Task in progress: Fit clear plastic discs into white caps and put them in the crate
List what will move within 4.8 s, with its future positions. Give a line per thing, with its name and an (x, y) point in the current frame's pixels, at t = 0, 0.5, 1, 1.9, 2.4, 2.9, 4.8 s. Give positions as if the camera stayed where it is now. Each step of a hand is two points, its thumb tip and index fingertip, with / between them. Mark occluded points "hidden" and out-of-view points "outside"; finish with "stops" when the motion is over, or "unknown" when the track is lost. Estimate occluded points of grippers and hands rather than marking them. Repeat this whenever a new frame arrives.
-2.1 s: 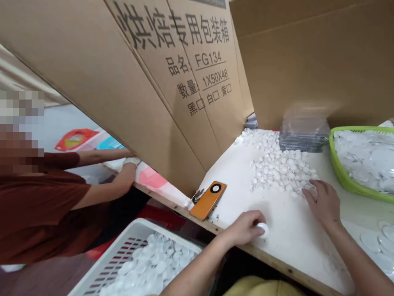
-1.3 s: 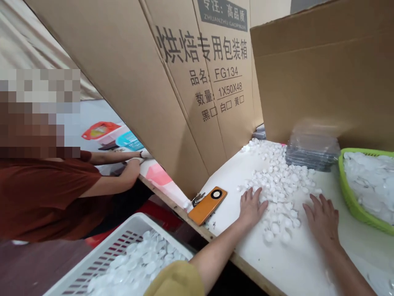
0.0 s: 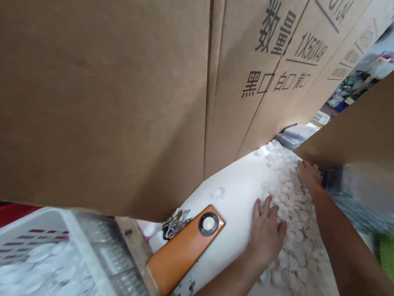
pile of small white caps: (294, 218) (292, 237) (288, 237) (287, 233) (282, 228) (297, 264) (311, 252)
left hand: (282, 222)/(278, 208) (277, 217)/(276, 206) (277, 221)/(276, 207) (278, 225)/(278, 209) (278, 225)/(278, 210) (275, 218)/(276, 204) outside
right hand: (299, 159)/(300, 159) (281, 180)/(278, 173) (293, 161)/(297, 160) (285, 157)/(286, 155) (265, 154)/(265, 153) (294, 202)/(290, 192) unknown

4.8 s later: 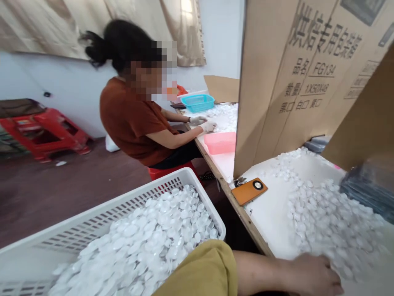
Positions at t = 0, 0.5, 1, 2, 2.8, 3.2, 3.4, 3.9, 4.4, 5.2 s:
clear plastic disc: hidden hidden outside (328, 283) (330, 283) (332, 290) (276, 243) hidden hidden hidden
small white cap: hidden hidden hidden hidden (328, 285) (331, 289) (275, 244) hidden hidden hidden
clear plastic disc: hidden hidden hidden hidden hidden hidden hidden (376, 293) (352, 281) (328, 272)

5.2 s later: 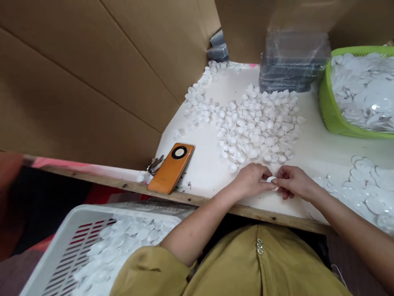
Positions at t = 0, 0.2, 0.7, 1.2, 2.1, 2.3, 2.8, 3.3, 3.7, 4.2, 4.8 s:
clear plastic disc: (272, 179) (273, 178) (189, 228) hidden hidden hidden hidden hidden hidden hidden hidden
small white cap: (271, 182) (272, 180) (188, 229) hidden hidden hidden hidden hidden hidden hidden hidden
clear plastic disc: hidden hidden hidden hidden (284, 186) (276, 185) (275, 182) hidden hidden hidden hidden
clear plastic disc: hidden hidden hidden hidden hidden hidden hidden hidden (317, 173) (324, 171) (274, 178)
left hand: (276, 190)/(272, 180) (274, 187)/(268, 178) (193, 233)/(196, 226) (268, 167)/(271, 155) (276, 190)/(276, 184) (278, 191)/(274, 185) (276, 190)/(273, 179) unknown
right hand: (271, 181)/(279, 181) (273, 179)/(279, 177) (307, 183)/(312, 182) (307, 177)/(308, 174) (285, 184)/(290, 184) (274, 184)/(281, 185) (274, 183)/(280, 182) (314, 177)/(319, 176) (319, 176)/(317, 171) (324, 171)/(320, 168) (270, 176)/(278, 176)

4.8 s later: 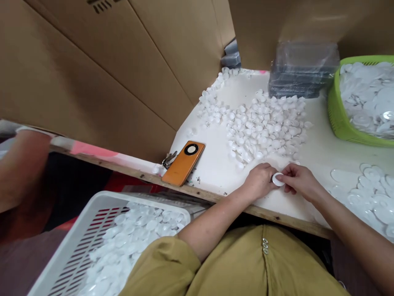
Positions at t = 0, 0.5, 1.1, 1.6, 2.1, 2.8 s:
clear plastic disc: (278, 178) (276, 175) (151, 217) hidden hidden hidden
small white cap: (279, 177) (276, 177) (150, 218) hidden hidden hidden
clear plastic disc: hidden hidden (337, 176) (322, 183) (279, 182) (263, 179)
small white cap: hidden hidden hidden (251, 170) (264, 180) (262, 181)
left hand: (279, 185)/(276, 181) (280, 181)/(277, 176) (159, 218)/(158, 216) (252, 174)/(256, 167) (265, 188)/(268, 178) (265, 184)/(261, 179)
right hand: (274, 176)/(283, 178) (275, 175)/(282, 174) (332, 177)/(341, 174) (321, 182)/(323, 177) (277, 181)/(283, 181) (262, 178)/(267, 177)

